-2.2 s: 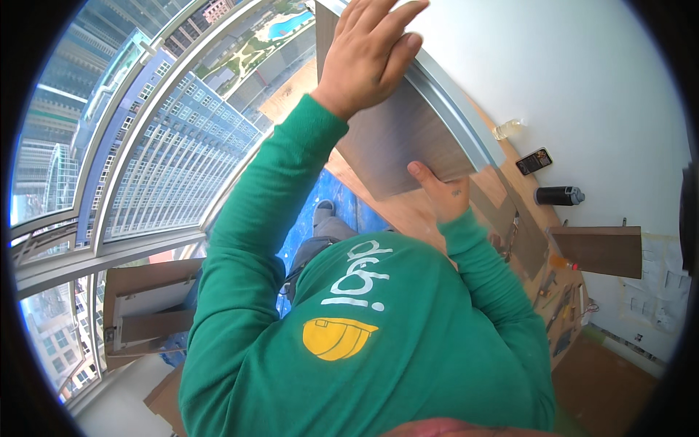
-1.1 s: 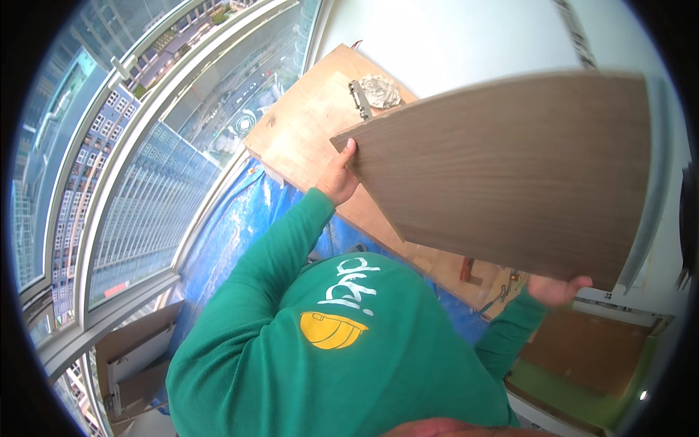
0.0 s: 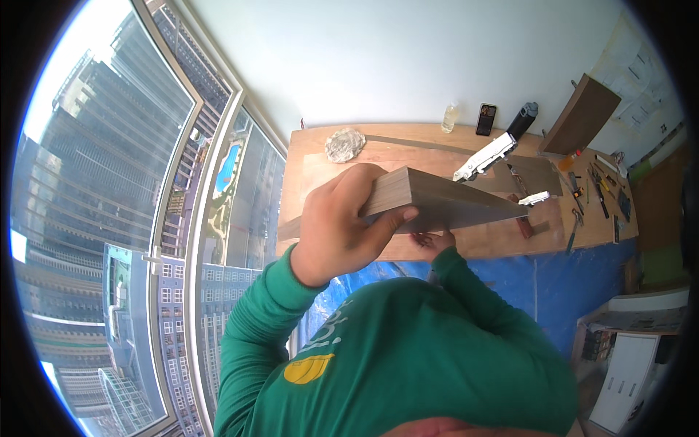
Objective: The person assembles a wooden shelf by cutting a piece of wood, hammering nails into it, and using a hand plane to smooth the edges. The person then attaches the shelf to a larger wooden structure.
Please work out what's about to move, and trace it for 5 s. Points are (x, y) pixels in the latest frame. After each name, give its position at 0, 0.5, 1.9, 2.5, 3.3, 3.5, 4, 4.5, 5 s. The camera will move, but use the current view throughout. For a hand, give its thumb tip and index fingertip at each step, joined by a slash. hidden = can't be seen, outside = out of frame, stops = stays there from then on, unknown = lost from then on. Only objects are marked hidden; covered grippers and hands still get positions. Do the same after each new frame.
brown wooden cabinet door with hinges: (431, 205) (433, 193) (497, 168) (498, 177) (520, 169) (523, 165) (525, 157) (495, 148) (481, 148)
claw hammer with teal grip: (573, 228) (573, 228) (573, 228) (573, 228) (577, 237) (567, 237) (593, 207) (614, 134) (574, 114)
left hand: (408, 214)/(381, 185) (427, 180)/(410, 155) (518, 145)/(513, 149) (517, 155)/(513, 159) (516, 153)/(510, 163) (522, 147)/(514, 157) (519, 151)/(521, 141) (507, 140)/(519, 130) (510, 137)/(519, 130)
right hand: (441, 224)/(421, 228) (451, 239)/(449, 248) (489, 186)/(476, 182) (486, 199)/(477, 190) (563, 254)/(566, 265) (552, 255)/(555, 266) (577, 225)/(573, 232) (606, 157)/(600, 150) (583, 134)/(570, 114)

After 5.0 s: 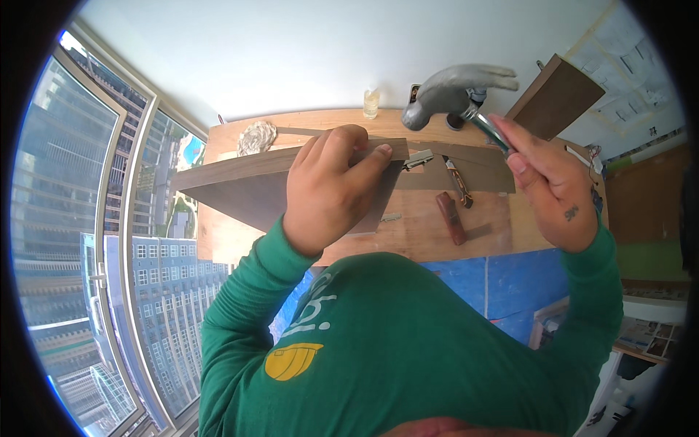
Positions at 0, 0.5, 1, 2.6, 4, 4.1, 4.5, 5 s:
brown wooden cabinet door with hinges: (311, 188) (313, 181) (314, 183) (389, 207) (340, 211) (340, 213) (313, 213) (316, 207)
claw hammer with teal grip: (489, 129) (465, 131) (450, 130) (514, 199) (493, 162) (486, 158) (461, 162) (480, 137)
left hand: (372, 161)/(385, 151) (374, 158)/(382, 147) (370, 158)/(382, 146) (366, 188)/(372, 157) (331, 188)/(343, 164) (332, 187)/(345, 164) (354, 185)/(359, 174) (352, 181)/(359, 170)
right hand: (513, 159)/(492, 123) (498, 156)/(478, 122) (499, 146)/(475, 109) (454, 199)/(448, 192) (488, 171)/(473, 140) (485, 166)/(469, 132) (472, 172)/(455, 136) (484, 162)/(463, 123)

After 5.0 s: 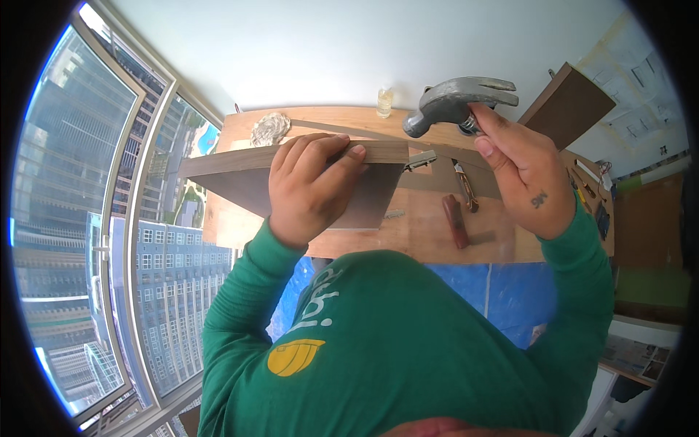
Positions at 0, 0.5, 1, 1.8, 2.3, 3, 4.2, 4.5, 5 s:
brown wooden cabinet door with hinges: (317, 184) (327, 179) (327, 184) (371, 220) (318, 210) (340, 214) (355, 192) (359, 199) (354, 197)
claw hammer with teal grip: (478, 127) (482, 121) (481, 121) (522, 192) (473, 163) (485, 155) (452, 334) (451, 325) (454, 318)
left hand: (354, 163)/(360, 150) (352, 164)/(358, 151) (347, 167)/(349, 152) (382, 164)/(374, 162) (320, 172)/(305, 184) (300, 163)/(288, 175) (329, 126)/(330, 119) (337, 137)/(340, 126) (334, 138)/(332, 125)
right hand: (481, 149)/(461, 111) (477, 148)/(457, 111) (464, 134)/(450, 104) (437, 142)/(427, 157) (470, 158)/(452, 147) (433, 153)/(428, 147) (423, 319)/(424, 322) (422, 315)/(425, 318) (430, 315)/(431, 315)

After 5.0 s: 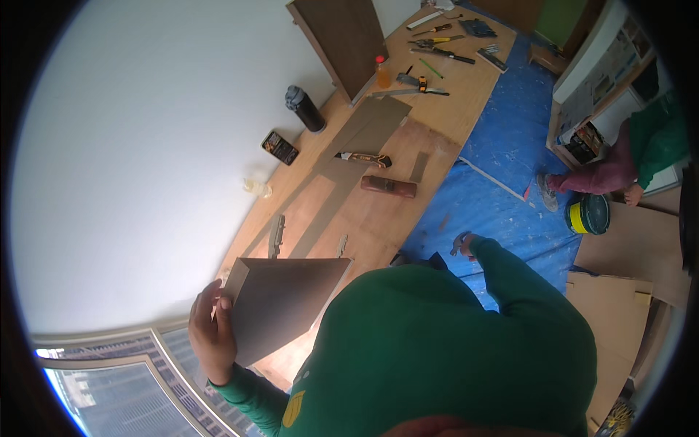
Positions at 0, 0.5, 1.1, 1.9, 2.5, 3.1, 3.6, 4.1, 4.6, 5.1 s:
brown wooden cabinet door with hinges: (275, 300) (281, 300) (276, 290) (287, 282) (278, 280) (261, 294) (245, 332) stops
claw hammer with teal grip: (462, 246) (449, 204) (423, 127) (403, 145) stops
reddish wooden hand plane: (389, 187) (389, 187) (389, 187) (389, 187) (380, 189) (288, 186) (215, 279) (214, 287) (210, 295) (209, 292)
left hand: (221, 295)/(217, 285) (250, 317)/(229, 300) (277, 297)/(261, 275) (250, 275)/(258, 287) (236, 264)/(244, 276) (253, 277)/(241, 279) (263, 284)/(241, 279) (268, 287)/(242, 280) (270, 281)/(237, 269) (268, 279)/(235, 269)
right hand: (459, 252)/(461, 251) (455, 220)/(459, 227) (433, 137)/(436, 135) (407, 163)/(410, 157) (395, 200)/(399, 189) (328, 174)/(320, 199) (252, 251)/(269, 261) (248, 257)/(265, 259) stops

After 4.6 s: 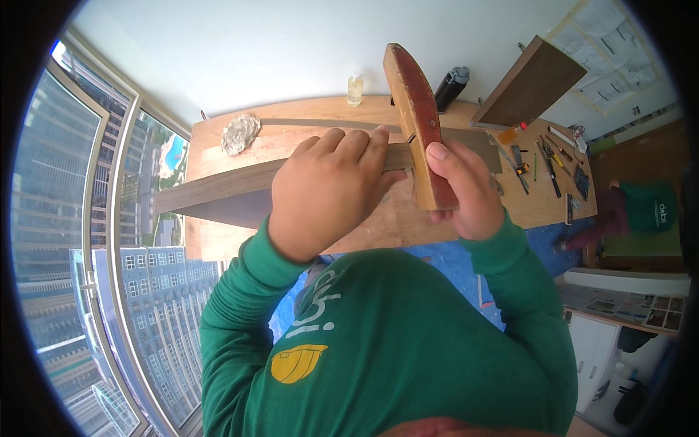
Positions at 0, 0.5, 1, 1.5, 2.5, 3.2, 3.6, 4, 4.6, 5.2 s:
brown wooden cabinet door with hinges: (300, 188) (299, 185) (293, 188) (292, 186) (379, 184) (357, 186) (316, 178) (301, 176) (299, 175) (292, 176)
reddish wooden hand plane: (421, 127) (415, 122) (403, 125) (402, 144) (440, 165) (449, 152) (433, 130) (414, 116) (407, 111) (401, 112)
left hand: (391, 173)/(384, 131) (394, 170)/(379, 129) (396, 172)/(379, 130) (393, 166)/(379, 125) (370, 162)/(382, 127) (375, 171)/(375, 143) (384, 169)/(370, 145) (386, 166)/(368, 145) (392, 162)/(365, 151) (387, 163)/(373, 140)
right hand: (434, 141)/(417, 163) (432, 145)/(414, 160) (437, 150)/(418, 165) (437, 173)/(418, 183) (454, 192)/(426, 204) (450, 166)/(425, 191) (435, 143)/(419, 173) (434, 127)/(417, 160) (431, 132)/(416, 159) (432, 134)/(418, 161)

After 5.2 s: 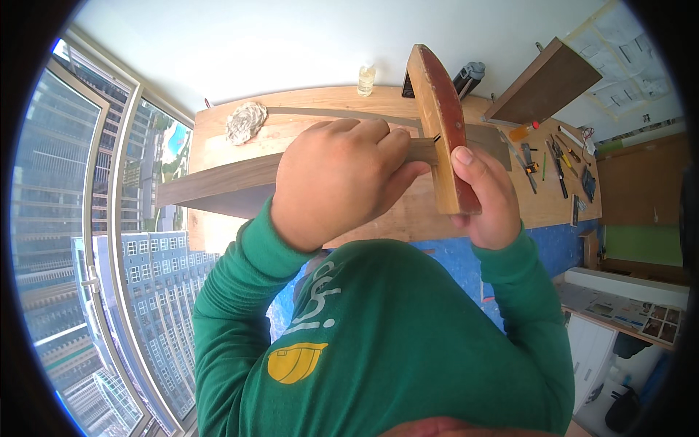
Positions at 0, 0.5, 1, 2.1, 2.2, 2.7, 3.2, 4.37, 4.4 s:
brown wooden cabinet door with hinges: (308, 180) (306, 180) (370, 172) (388, 166) (395, 164) (400, 163) (382, 171) (412, 170) (412, 171)
reddish wooden hand plane: (443, 129) (445, 133) (475, 167) (450, 189) (446, 193) (433, 198) (430, 186) (431, 195) (431, 195)
left hand: (410, 169)/(397, 144) (411, 167)/(400, 141) (402, 150)/(388, 126) (369, 136)/(365, 109) (375, 133)/(378, 104) (371, 131)/(395, 115) (363, 110)/(357, 114) (395, 124)/(389, 131) (396, 123)/(389, 130)
right hand: (462, 145)/(443, 170) (462, 156)/(443, 175) (489, 194)/(460, 195) (451, 195)/(440, 208) (444, 198)/(435, 211) (425, 203)/(430, 211) (415, 200)/(432, 201) (427, 214)/(435, 215) (426, 212)/(435, 213)

